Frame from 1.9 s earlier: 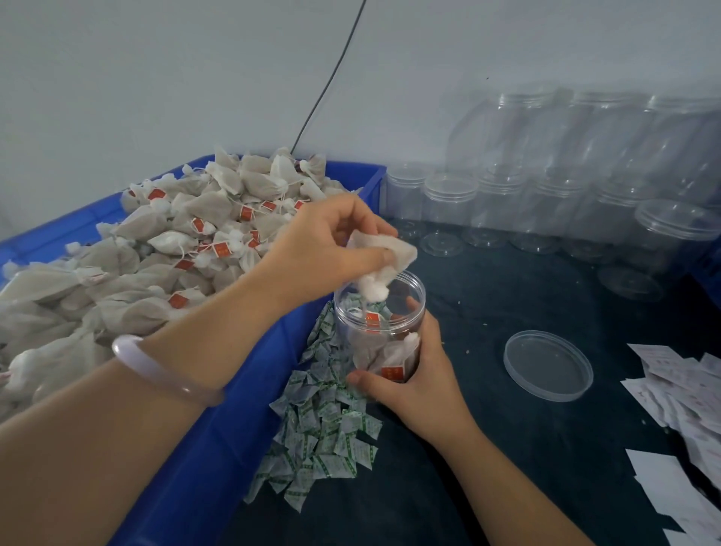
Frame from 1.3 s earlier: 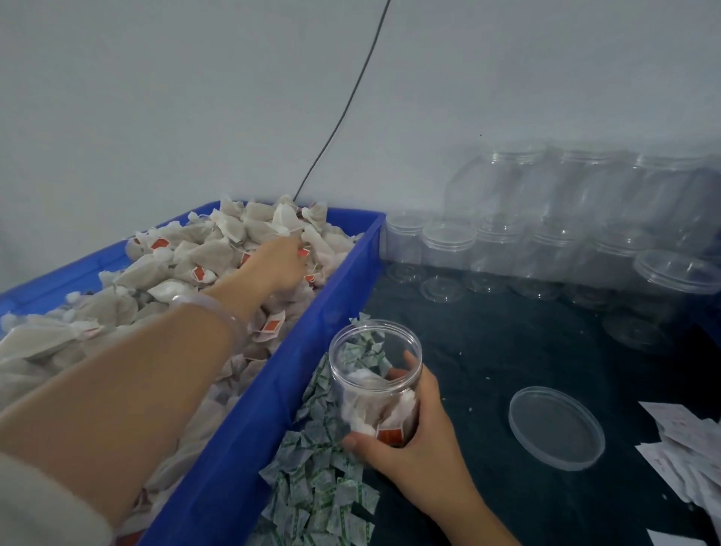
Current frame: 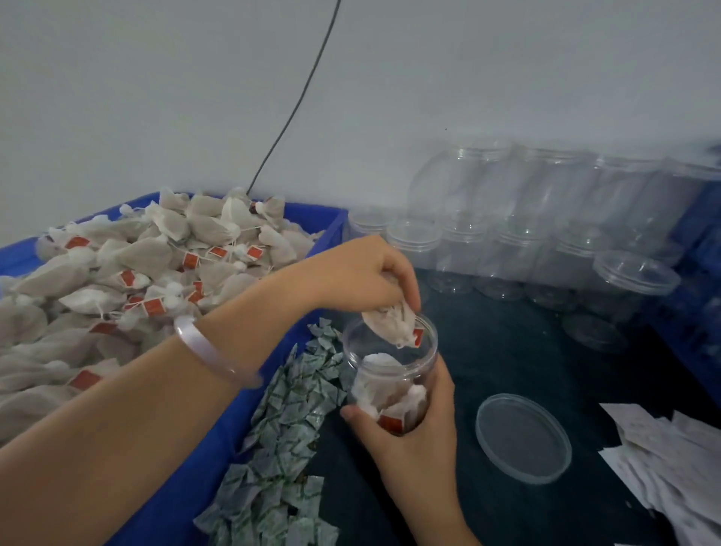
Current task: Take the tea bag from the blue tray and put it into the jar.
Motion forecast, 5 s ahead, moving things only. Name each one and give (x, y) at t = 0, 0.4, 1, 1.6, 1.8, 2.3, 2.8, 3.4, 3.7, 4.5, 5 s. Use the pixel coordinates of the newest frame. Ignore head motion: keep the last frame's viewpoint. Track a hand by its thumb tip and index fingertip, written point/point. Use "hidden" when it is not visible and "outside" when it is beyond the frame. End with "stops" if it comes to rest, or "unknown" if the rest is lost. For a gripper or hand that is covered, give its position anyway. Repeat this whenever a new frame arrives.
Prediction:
clear plastic jar: (390, 374) (388, 368) (384, 371) (385, 371) (384, 370) (386, 370) (378, 383) (383, 390) (385, 389) (472, 459) (472, 496)
white tea bag with red tag: (392, 323) (388, 379) (388, 379) (388, 379) (388, 379) (388, 379) hidden hidden hidden hidden hidden
white tea bag with red tag: hidden hidden hidden hidden (278, 242) (282, 223) (380, 351) (386, 397) (385, 399) (491, 481) (491, 481)
left hand: (392, 291)/(422, 309) (344, 237)/(356, 227) (292, 261)/(288, 243) (275, 266)/(271, 256) (287, 244)/(284, 243) (289, 209)/(295, 197) (395, 360)/(408, 369) (385, 395)/(396, 395) (392, 397)/(396, 396) (410, 274)/(414, 277) (337, 394)/(332, 382)
right hand: (333, 425)/(415, 333) (335, 423)/(410, 339) (329, 427)/(408, 341) (331, 425)/(409, 340) (331, 424)/(407, 339) (333, 426)/(409, 341) (329, 424)/(398, 342) (320, 426)/(397, 336) (328, 432)/(403, 342) outside/(476, 416) outside/(487, 452)

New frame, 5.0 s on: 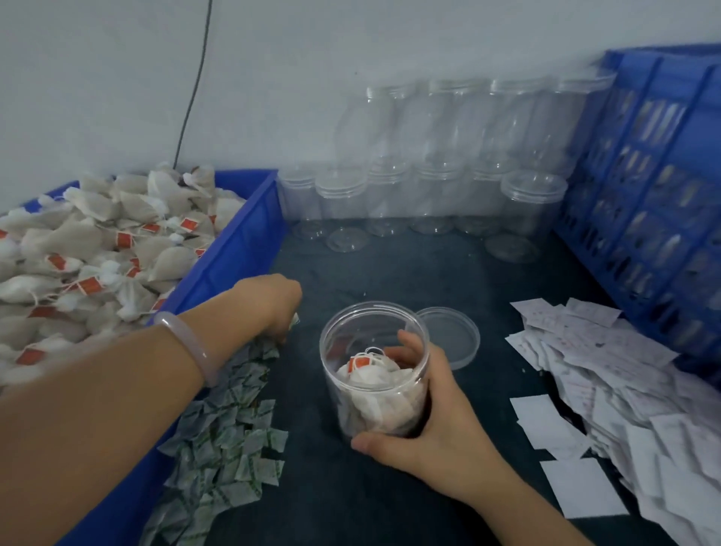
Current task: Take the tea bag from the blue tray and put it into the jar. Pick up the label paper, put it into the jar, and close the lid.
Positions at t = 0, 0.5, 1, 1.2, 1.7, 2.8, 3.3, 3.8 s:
clear plastic jar: (376, 373) (403, 359) (406, 357) (405, 358) (410, 359) (417, 363) stops
small green and white sachet: (293, 321) (391, 327) (399, 341) stops
white printed paper label: hidden hidden hidden hidden (542, 324) (442, 318) (434, 353) (426, 345)
left hand: (286, 336)/(276, 324) (420, 337)/(415, 323) (336, 282)/(423, 301) (331, 305)/(425, 316) (352, 309)/(407, 309) (349, 309)/(419, 314) stops
right hand: (353, 457)/(386, 338) (373, 423)/(408, 331) (493, 313)/(482, 300) (544, 364)/(550, 361) (556, 326)/(548, 311) (476, 333)/(465, 309) (454, 353)/(443, 346) (433, 346)/(444, 346)

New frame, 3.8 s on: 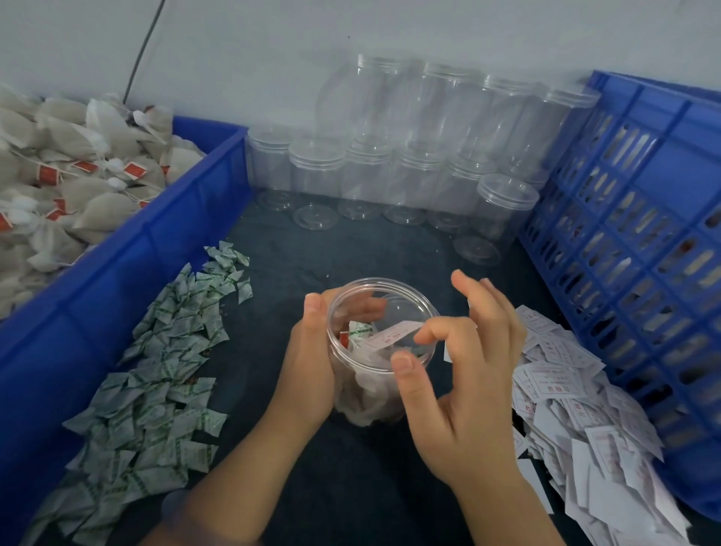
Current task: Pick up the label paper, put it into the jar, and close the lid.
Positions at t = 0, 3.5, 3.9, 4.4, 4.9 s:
clear plastic jar: (376, 353) (355, 353) (350, 356) (378, 355) (361, 337)
clear round plastic lid: hidden (359, 313) (357, 319) (386, 306) (373, 316)
white printed paper label: (390, 337) (356, 333) hidden hidden hidden
left hand: (316, 289)/(381, 301) (308, 283)/(359, 299) (305, 283)/(357, 311) (414, 392)/(387, 291) (409, 373)/(373, 292)
right hand: (399, 338)/(407, 340) (301, 397)/(344, 291) (294, 364)/(293, 285) (336, 332)/(325, 278) (317, 346)/(324, 281)

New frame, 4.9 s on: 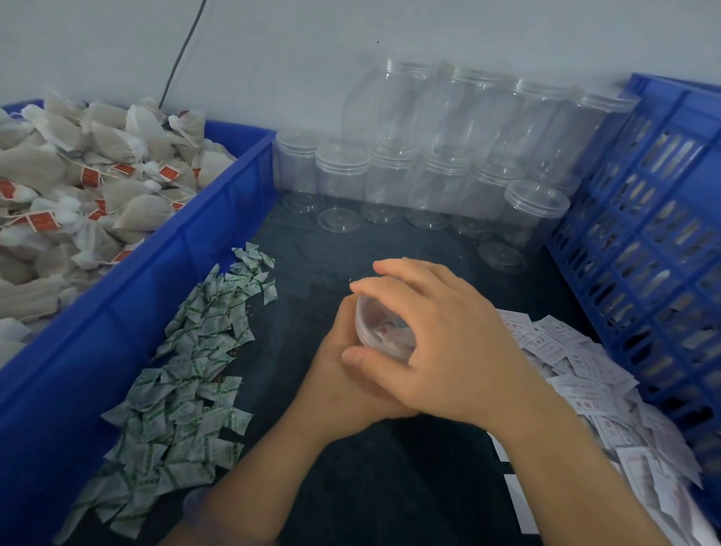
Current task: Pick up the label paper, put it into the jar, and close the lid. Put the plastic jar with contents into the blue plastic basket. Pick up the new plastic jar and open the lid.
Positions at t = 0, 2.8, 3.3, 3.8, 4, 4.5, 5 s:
clear plastic jar: (518, 227) (518, 227) (518, 227) (518, 227) (518, 227) (519, 236) (514, 244)
right hand: (343, 352)/(350, 287) outside outside outside (597, 83)/(603, 46) (524, 234)/(534, 199) (518, 228)/(527, 213)

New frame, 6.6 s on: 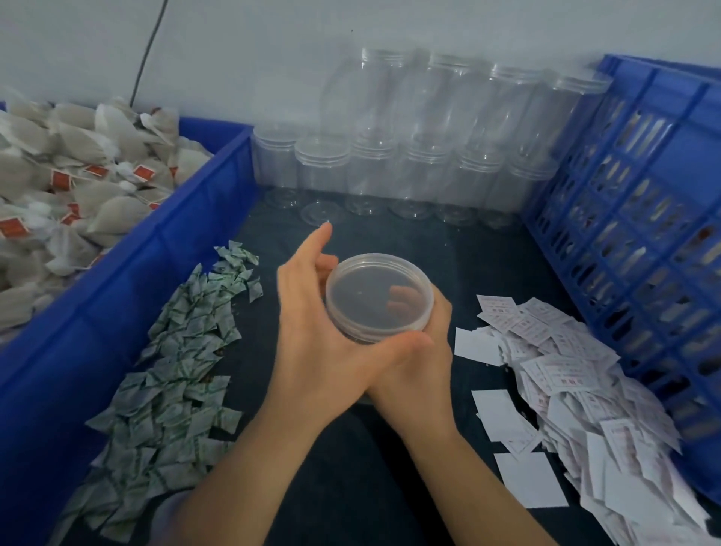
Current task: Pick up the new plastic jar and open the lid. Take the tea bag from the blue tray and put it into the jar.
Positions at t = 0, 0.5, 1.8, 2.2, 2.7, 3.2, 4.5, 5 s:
clear plastic jar: (377, 341) (378, 340) (319, 331) (192, 298) (197, 298) (214, 301) stops
clear round plastic lid: (380, 295) (381, 295) hidden (317, 306) stops
left hand: (434, 352)/(343, 221) (404, 337)/(338, 240) (275, 259)/(286, 285) (83, 169)/(98, 167) (98, 236)/(104, 241) (137, 255)/(122, 237) (73, 288)/(85, 262) (24, 200)/(26, 212)
right hand: (321, 343)/(395, 275) (322, 350)/(399, 277) (278, 386)/(348, 265) (146, 361)/(222, 261) (148, 357)/(224, 256) (158, 351)/(237, 258) (168, 350)/(240, 260) (168, 349)/(231, 262)

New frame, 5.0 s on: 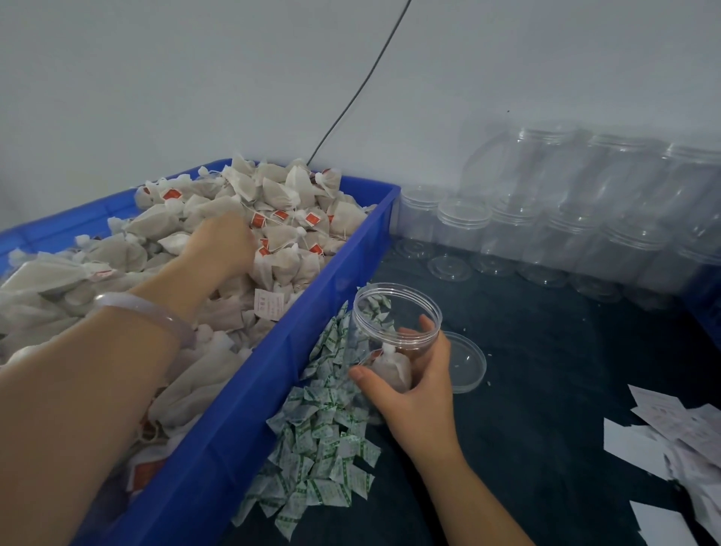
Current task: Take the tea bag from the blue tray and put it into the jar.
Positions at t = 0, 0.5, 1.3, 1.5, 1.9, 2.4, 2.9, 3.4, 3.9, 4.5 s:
white tea bag with red tag: (257, 265) (382, 248) (394, 346) (394, 346) hidden hidden hidden hidden hidden hidden
white tea bag with red tag: hidden hidden hidden (291, 241) (401, 316) (390, 359) (390, 359) hidden hidden hidden
white tea bag with red tag: hidden hidden hidden hidden hidden (239, 248) (308, 201) (398, 341) stops
left hand: (246, 236)/(242, 244) (370, 189)/(381, 195) (279, 276)/(273, 277) (305, 242)/(284, 242) (419, 319)/(410, 304) (241, 267)/(235, 247) (304, 188)/(307, 188) (400, 244)/(398, 250) (216, 277)/(196, 267) (306, 249)/(309, 240)

